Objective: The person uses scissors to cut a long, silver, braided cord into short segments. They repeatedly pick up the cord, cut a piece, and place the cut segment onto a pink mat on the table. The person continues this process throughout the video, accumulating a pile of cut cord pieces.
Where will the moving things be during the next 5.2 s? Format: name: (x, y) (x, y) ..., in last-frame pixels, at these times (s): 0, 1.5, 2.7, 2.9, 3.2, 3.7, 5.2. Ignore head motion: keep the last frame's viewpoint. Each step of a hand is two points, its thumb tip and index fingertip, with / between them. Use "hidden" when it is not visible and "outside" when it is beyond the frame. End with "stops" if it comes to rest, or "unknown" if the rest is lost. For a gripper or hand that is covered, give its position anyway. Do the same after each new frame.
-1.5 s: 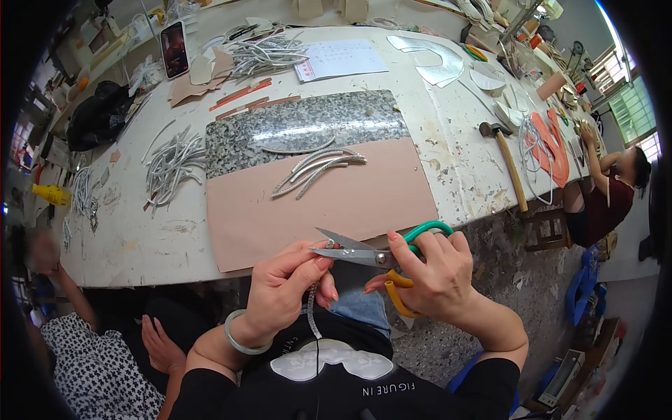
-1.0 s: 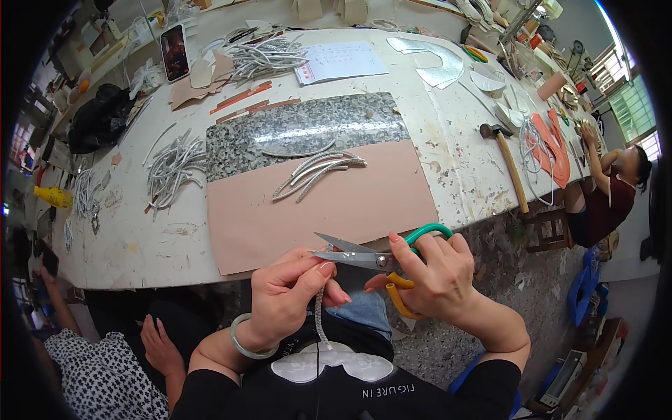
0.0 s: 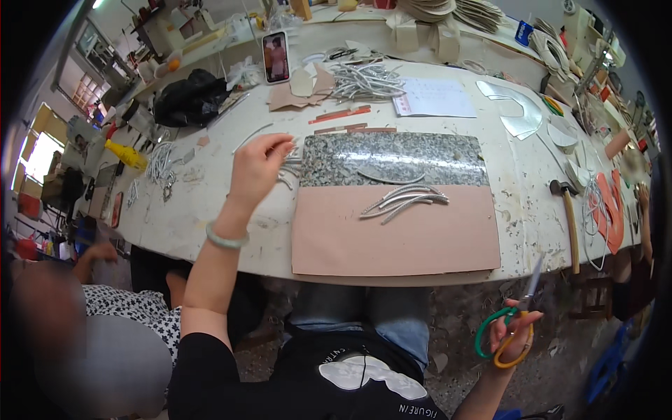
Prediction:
scissors with green and yellow handles: (519, 312) (482, 294) (475, 290) (472, 291) (469, 293) (516, 272) (455, 284)
silver braided cord piece: (391, 181) (430, 298) (407, 317) (406, 317) (404, 316) (388, 288) (384, 299)
left hand: (285, 152)/(287, 137) (448, 277)/(459, 267) (442, 291)/(449, 290) (442, 290)/(449, 289) (439, 288)/(449, 283) (418, 267)/(427, 258) (416, 270)/(421, 263)
right hand: (539, 315)/(511, 299) (456, 311)/(503, 274) (452, 312)/(488, 269) (449, 313)/(486, 271) (448, 313)/(482, 277) (513, 269)/(499, 273) (437, 303)/(470, 272)

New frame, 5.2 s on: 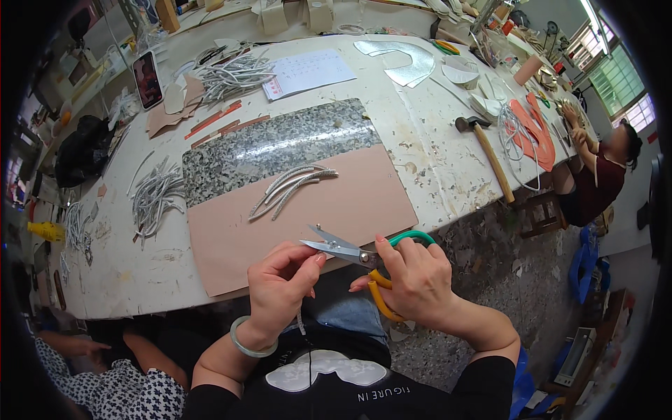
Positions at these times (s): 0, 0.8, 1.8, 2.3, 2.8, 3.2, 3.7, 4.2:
scissors with green and yellow handles: (370, 259) (411, 260) (347, 258) (349, 265) (345, 266) (350, 279) (409, 256) (428, 259)
silver braided cord piece: (301, 296) (324, 270) (282, 298) (284, 300) (285, 304) (282, 298) (272, 284) hidden
left hand: (319, 259)/(323, 250) (308, 272)/(315, 252) (285, 265)/(299, 254) (291, 273)/(295, 263) (295, 277)/(298, 265) (295, 271)/(301, 261) (281, 261)/(288, 252) (168, 167)/(161, 153)
right hand: (358, 284)/(383, 242) (375, 263)/(396, 241) (344, 281)/(355, 235) (340, 292)/(353, 245) (338, 291)/(351, 244) (337, 308)/(351, 260) (390, 267)/(402, 244) (428, 260)/(415, 253)

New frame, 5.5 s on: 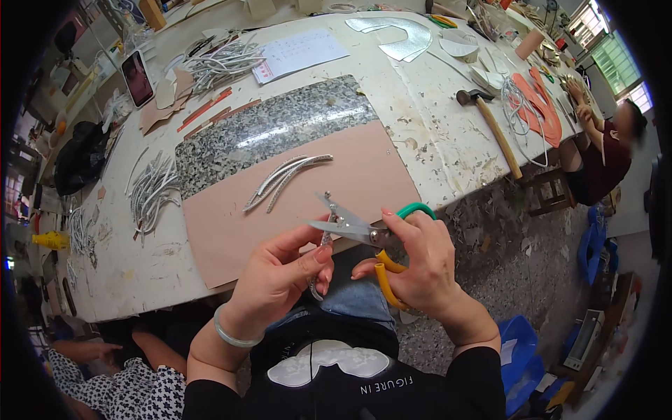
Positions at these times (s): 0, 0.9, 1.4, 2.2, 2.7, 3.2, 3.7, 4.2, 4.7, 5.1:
scissors with green and yellow handles: (377, 238) (363, 247) (361, 254) (459, 237) (437, 250) (363, 273) (363, 266) (366, 265) (370, 265) (370, 287)
silver braided cord piece: (320, 255) (315, 287) (309, 286) (308, 285) (351, 275) (287, 282) (287, 288) (290, 290) (286, 285) (277, 278)
left hand: (322, 252)/(333, 223) (307, 262)/(326, 240) (311, 266)/(324, 253) (320, 267)/(333, 255) (316, 285)/(322, 275) (282, 265)/(301, 243) (282, 279)/(292, 254) (292, 278)/(301, 258) (294, 267)/(302, 253) (297, 266)/(306, 256)
right hand: (361, 269)/(387, 211) (356, 273)/(373, 216) (349, 281)/(365, 231) (444, 243)/(447, 223) (389, 264)/(409, 233) (344, 311)/(360, 258) (356, 287)/(367, 242) (360, 285)/(371, 244) (360, 288)/(377, 245) (362, 321)/(373, 278)

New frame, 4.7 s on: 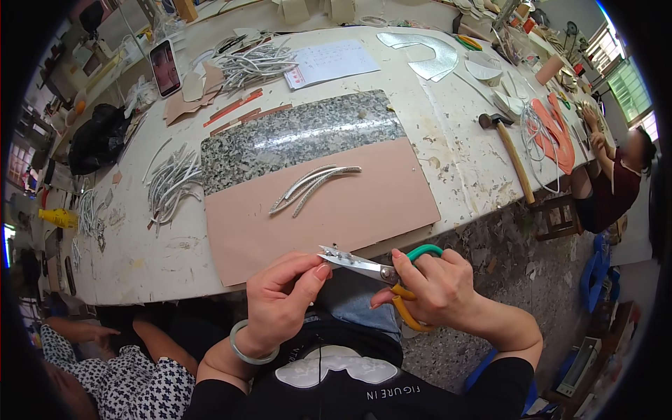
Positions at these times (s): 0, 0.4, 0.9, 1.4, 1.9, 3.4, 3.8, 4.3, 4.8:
scissors with green and yellow handles: (391, 276) (388, 297) (467, 262) (420, 263) (453, 274) (397, 252) (396, 252) (390, 258) (464, 261)
silver braided cord piece: (310, 290) (302, 282) (262, 278) hidden hidden hidden hidden hidden hidden
silver braided cord piece: hidden hidden hidden hidden (313, 174) (317, 283) (319, 287) (316, 278) (299, 270)
left hand: (320, 273)/(328, 260) (323, 272)/(332, 263) (276, 262)/(286, 249) (222, 150)/(217, 135) (328, 174)/(329, 162) (327, 239)/(344, 231) (330, 244)/(340, 233) (326, 241)/(333, 229) (319, 235)/(334, 227)
right hand: (379, 298)/(399, 258) (377, 330)/(391, 290) (443, 266)/(450, 249) (446, 254)/(403, 260) (474, 265)/(434, 271) (384, 273)/(404, 234) (385, 272)/(405, 239) (373, 280)/(394, 248) (495, 254)/(450, 246)

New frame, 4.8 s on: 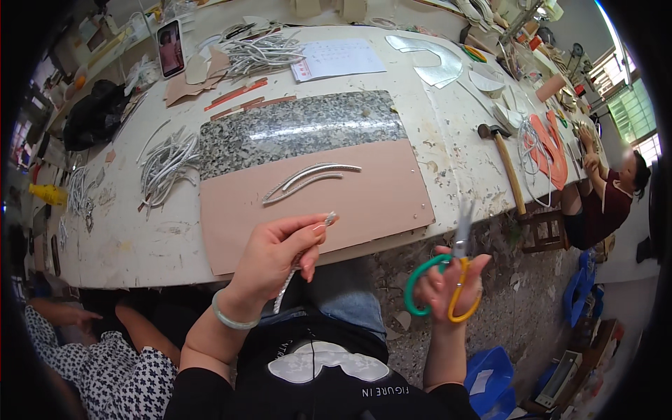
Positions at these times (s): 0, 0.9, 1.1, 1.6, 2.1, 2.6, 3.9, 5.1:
scissors with green and yellow handles: (456, 265) (411, 286) (421, 279) (413, 290) (376, 267) (358, 247) (459, 266) (401, 312)
silver braided cord piece: (294, 262) (273, 236) (335, 279) (336, 267) (283, 261) (294, 275) (289, 255) hidden
left hand: (317, 228)/(331, 221) (273, 213)/(294, 201) (337, 268)/(353, 251) (313, 266)/(321, 250) (291, 236)/(306, 216) (302, 252)/(315, 240) (299, 231)/(310, 218) (400, 241)/(404, 249)
right hand: (486, 259)/(443, 248) (440, 276)/(397, 274) (412, 298)/(404, 262) (378, 294)/(396, 269) (348, 302)/(377, 247) (349, 273)/(369, 224) (482, 266)/(446, 255) (439, 321)/(375, 306)

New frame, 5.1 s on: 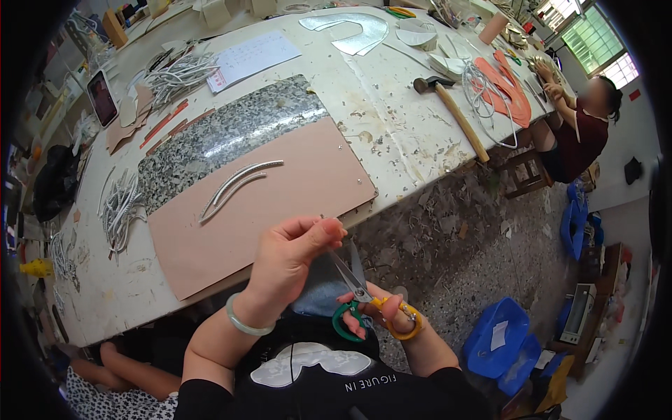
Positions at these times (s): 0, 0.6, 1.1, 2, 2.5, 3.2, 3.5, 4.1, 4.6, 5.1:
scissors with green and yellow handles: (364, 298) (439, 278) (390, 281) (335, 247) (334, 254) (335, 257) (428, 218) (395, 263) (330, 274) (320, 261)
silver braided cord piece: (226, 184) (226, 184) (225, 182) (264, 277) (269, 283) (263, 285) (252, 284) (302, 281) (232, 281) (249, 293)
left hand: (331, 227)/(342, 234) (330, 203)/(338, 178) (248, 172)/(249, 167) (266, 259)/(283, 239) (272, 268)/(284, 249) (271, 267)/(284, 263) (265, 268)/(281, 260) (283, 282)/(290, 273) (227, 256)/(239, 234) (253, 278)/(257, 256)
right hand: (404, 301)/(340, 296) (478, 286)/(414, 271) (433, 293)/(364, 275) (336, 269)/(342, 221) (334, 278)/(337, 227) (330, 281)/(339, 235) (408, 233)/(412, 210) (356, 277)/(373, 243) (315, 301)/(320, 258) (325, 281)/(320, 241)

